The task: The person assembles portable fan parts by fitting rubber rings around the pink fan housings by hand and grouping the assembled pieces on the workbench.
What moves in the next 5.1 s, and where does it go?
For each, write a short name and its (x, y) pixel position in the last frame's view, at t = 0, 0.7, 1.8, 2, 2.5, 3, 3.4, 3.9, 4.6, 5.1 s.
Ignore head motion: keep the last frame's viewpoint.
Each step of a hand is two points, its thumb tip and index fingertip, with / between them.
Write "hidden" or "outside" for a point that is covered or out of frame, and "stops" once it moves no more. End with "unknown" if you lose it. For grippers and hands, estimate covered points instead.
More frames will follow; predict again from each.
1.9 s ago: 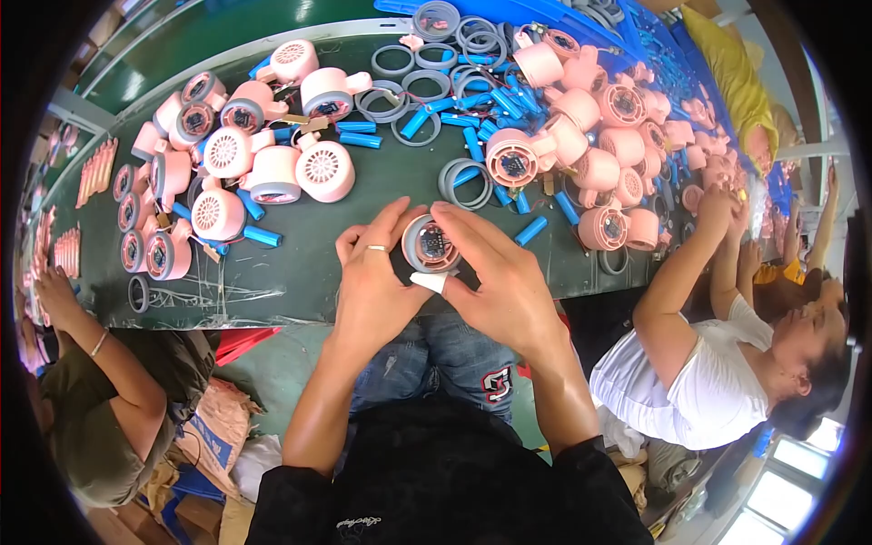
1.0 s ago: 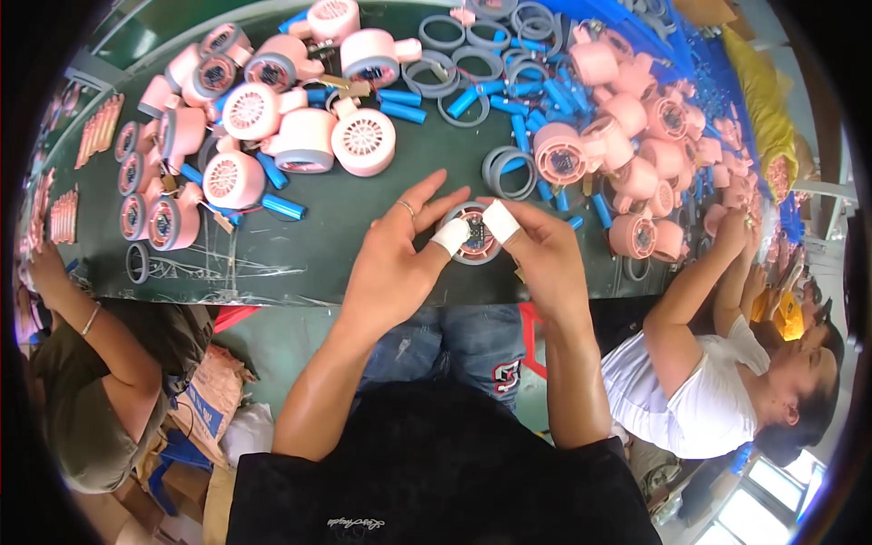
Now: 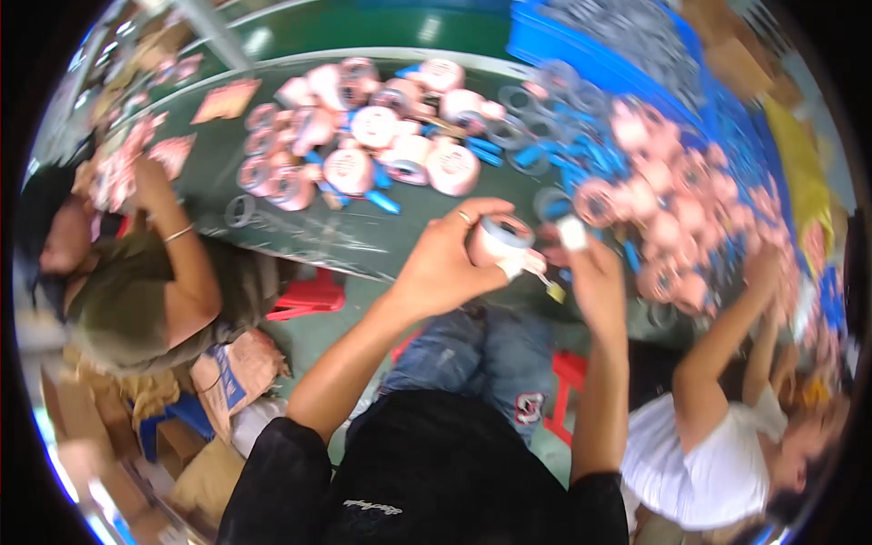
pink fan housing: hidden hidden (603, 181) (530, 195) (521, 233) (517, 233) (517, 233) (517, 233) (515, 241) (511, 250)
gray rubber ring: (519, 99) (519, 99) (519, 99) (519, 99) (519, 99) (550, 166) (576, 240) (569, 281) (562, 263) (527, 252)
left hand: (505, 267)/(504, 207) (263, 97)/(255, 104) (554, 181)/(549, 152) (501, 200)/(497, 177) (489, 236)/(488, 190) (496, 102)/(510, 99) (549, 257)/(565, 243) (526, 302)/(554, 291) (524, 276)/(519, 215) (505, 283)/(508, 223)
right hand: (568, 237)/(552, 234) (556, 267)/(547, 257) (628, 236)/(586, 190) (618, 237)/(549, 213) (594, 270)/(597, 246) (618, 278)/(615, 264) (577, 251)/(591, 211) (562, 322)/(587, 248) (542, 299)/(566, 236) (523, 281)/(538, 220)

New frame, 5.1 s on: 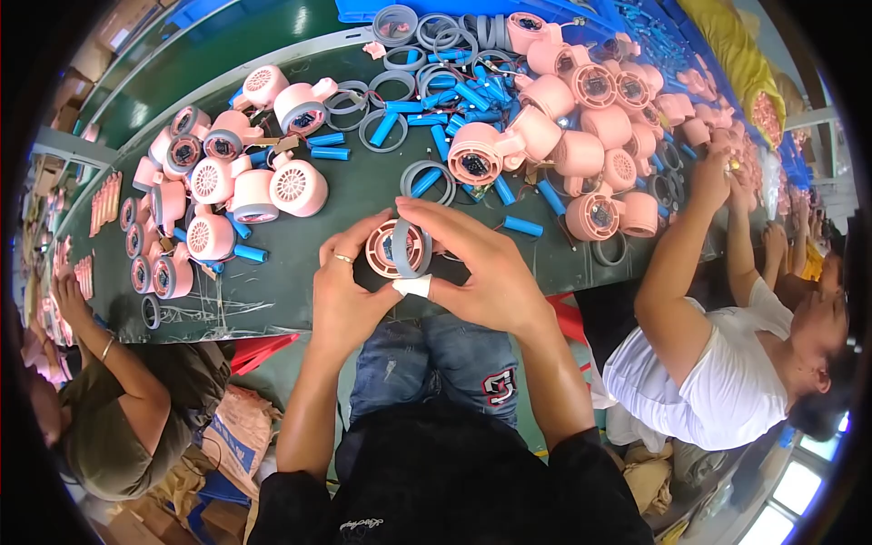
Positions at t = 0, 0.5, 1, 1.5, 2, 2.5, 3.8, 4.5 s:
pink fan housing: (395, 249) (398, 250) (392, 250) (405, 245) (403, 240) (379, 241) hidden hidden
gray rubber ring: (411, 248) (402, 252) (386, 251) (404, 246) (403, 240) (381, 222) hidden hidden
left hand: (409, 282)/(384, 218) (413, 279)/(385, 220) (379, 277)/(368, 198) (390, 253)/(379, 200) (391, 227)/(390, 188) (403, 265)/(366, 194) (141, 120)/(141, 105) outside
right hand: (419, 283)/(405, 210) (414, 286)/(398, 212) (427, 260)/(386, 216) (429, 238)/(421, 217) (414, 212)/(416, 215) (452, 180)/(413, 203) (425, 254)/(404, 262) (407, 276)/(388, 267)

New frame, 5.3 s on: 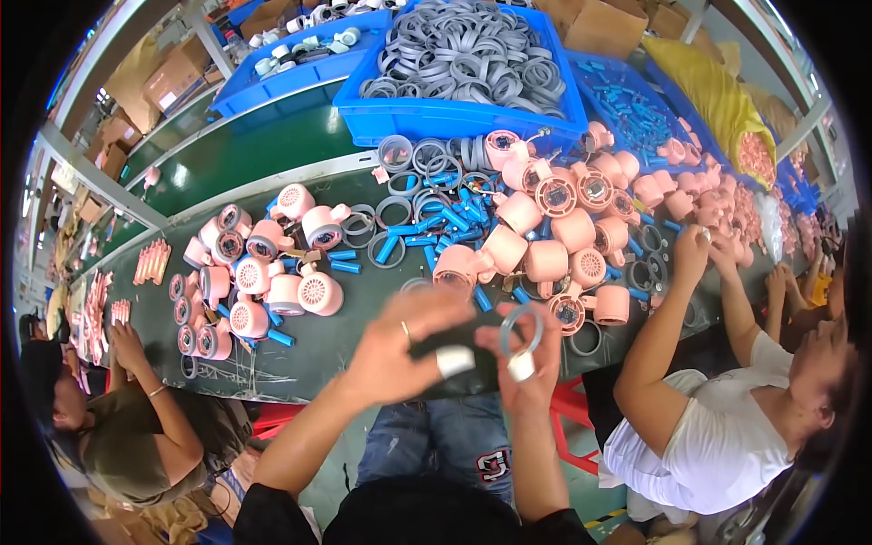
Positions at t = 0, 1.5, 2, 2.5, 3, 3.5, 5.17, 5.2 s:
pink fan housing: (455, 271) (455, 271) (455, 271) (455, 271) (405, 348) (403, 348) (406, 340) (400, 340)
gray rubber ring: (520, 331) (514, 351) (436, 377) (452, 362) (414, 348) (401, 349) (403, 330) (394, 330)
left hand: (464, 343)/(462, 301) (415, 378)/(403, 323) (427, 374)/(444, 378) (411, 377)/(393, 321) (418, 378)/(403, 323) (420, 377)/(386, 306) (415, 357)/(400, 301) (409, 355)/(397, 301)
right hand: (514, 354)/(532, 302) (508, 389)/(531, 316) (434, 420)/(431, 380) (439, 406)/(450, 325) (422, 378)/(416, 316) (417, 377)/(408, 321) (444, 312)/(435, 317) (450, 311)/(440, 313)

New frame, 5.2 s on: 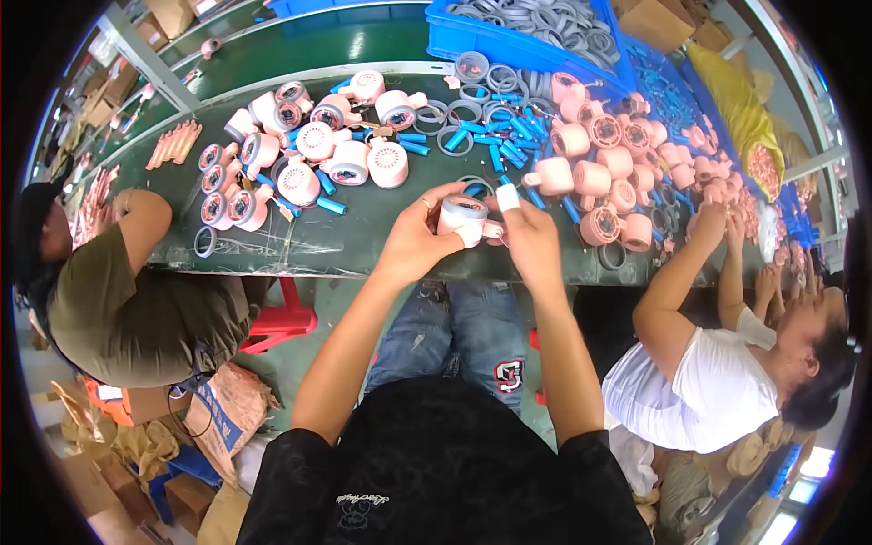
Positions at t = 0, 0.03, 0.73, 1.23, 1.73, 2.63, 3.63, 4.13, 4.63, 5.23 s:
pink fan housing: (462, 221) (457, 220) (237, 105) (226, 120) (216, 134) stops
gray rubber ring: (466, 206) (459, 205) (229, 104) (220, 120) (212, 134) stops
pink fan housing: (553, 176) (553, 176) (553, 176) (553, 176) (559, 166) (453, 218) (489, 203) (483, 141) (487, 62) (499, 65)
gray rubber ring: (476, 188) (476, 188) (476, 188) (476, 188) (476, 188) hidden (534, 226) (516, 193) (478, 180) (451, 164)
left hand: (469, 237)/(459, 187) (464, 234)/(456, 186) (247, 115)/(231, 87) (213, 137)/(211, 140) (355, 139)/(367, 103) (456, 215)/(464, 198) (483, 229)/(510, 186) (481, 173)/(513, 118) (481, 85)/(510, 31) (481, 93)/(519, 38)
right hand: (501, 200)/(487, 208) (508, 200)/(493, 204) (548, 219)/(543, 203) (555, 226)/(557, 204) (568, 191)/(569, 148) (514, 251)/(511, 221) (521, 245)/(556, 211) (529, 214)/(555, 171) (464, 196)/(508, 136) (532, 151)/(537, 140)

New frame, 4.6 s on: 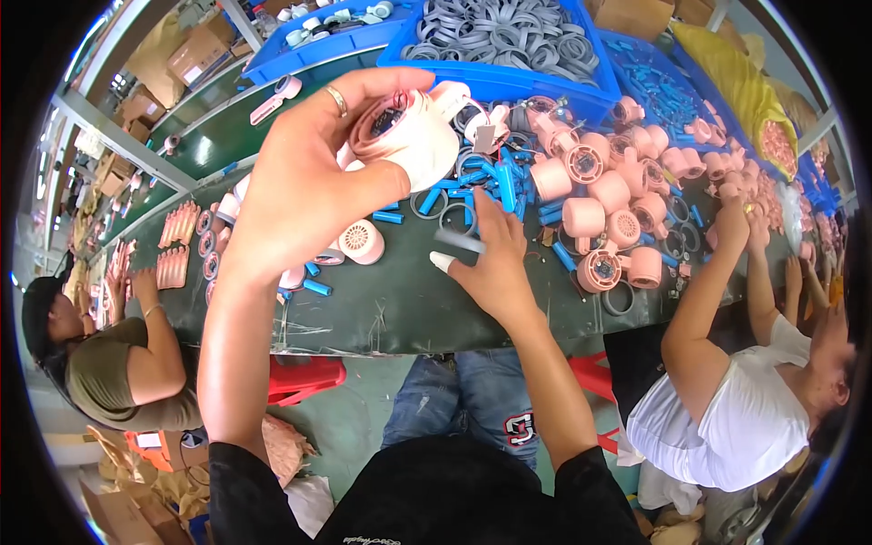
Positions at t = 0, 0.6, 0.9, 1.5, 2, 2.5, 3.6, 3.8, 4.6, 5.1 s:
pink fan housing: (405, 136) (419, 136) (508, 239) (450, 283) (438, 280) (438, 280) (447, 288) (448, 285) (456, 287) (456, 283)
gray rubber ring: (461, 240) (431, 228) (415, 222) (385, 210) stops
gray rubber ring: hidden hidden (592, 226) (558, 280) (489, 311) (488, 297) (447, 284) (446, 284) (455, 287) (455, 283)
left hand: (395, 172)/(426, 87) (397, 182)/(438, 92) (494, 273)/(550, 205) (452, 314)/(477, 270) (477, 342)/(487, 331) (474, 331)/(446, 274) (458, 320)/(441, 268) (449, 322)/(433, 258) (436, 302)/(443, 259) (437, 289)/(444, 258)
right hand: (449, 259)/(484, 187) (514, 199)/(516, 186) (613, 251)/(608, 219) (585, 309)/(570, 242) (483, 355)/(502, 265) (475, 332)/(497, 254) (463, 309)/(452, 255) (461, 302)/(447, 258) (466, 274)/(461, 260) (468, 278)/(464, 263)

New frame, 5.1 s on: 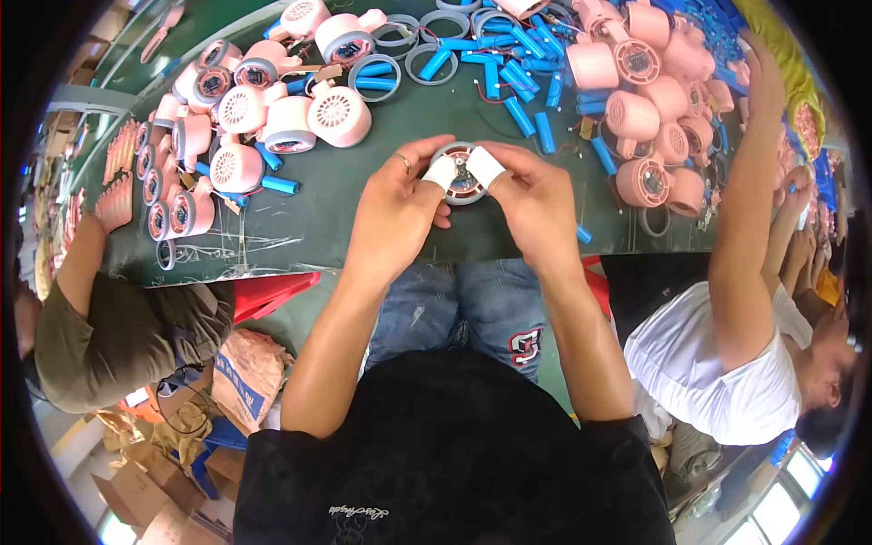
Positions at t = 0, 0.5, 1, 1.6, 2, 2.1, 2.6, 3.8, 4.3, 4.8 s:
pink fan housing: (461, 174) (457, 178) (468, 160) (484, 222) (476, 206) (471, 190) (190, 107) (159, 115) stops
gray rubber ring: (461, 174) (458, 178) (481, 157) (525, 216) (510, 195) (505, 182) (183, 95) (154, 116) stops
pink fan housing: (522, 5) (522, 5) (522, 5) (522, 5) (522, 5) (522, 5) (515, 5) (423, 171) stops
left hand: (437, 181)/(444, 143) (432, 183)/(430, 143) (478, 176)/(442, 130) (539, 277)/(469, 157) (515, 224)/(466, 160) (503, 206)/(460, 147) (199, 118)/(171, 66) (444, 199)/(443, 140) (420, 26)/(415, 9) outside
right hand: (478, 169)/(470, 149) (464, 152)/(463, 157) (497, 138)/(480, 132) (542, 180)/(510, 154) (501, 178)/(494, 158) (509, 156)/(493, 145) (550, 7)/outside (495, 181)/(490, 133) (577, 194)/(574, 158) (572, 191)/(568, 161)

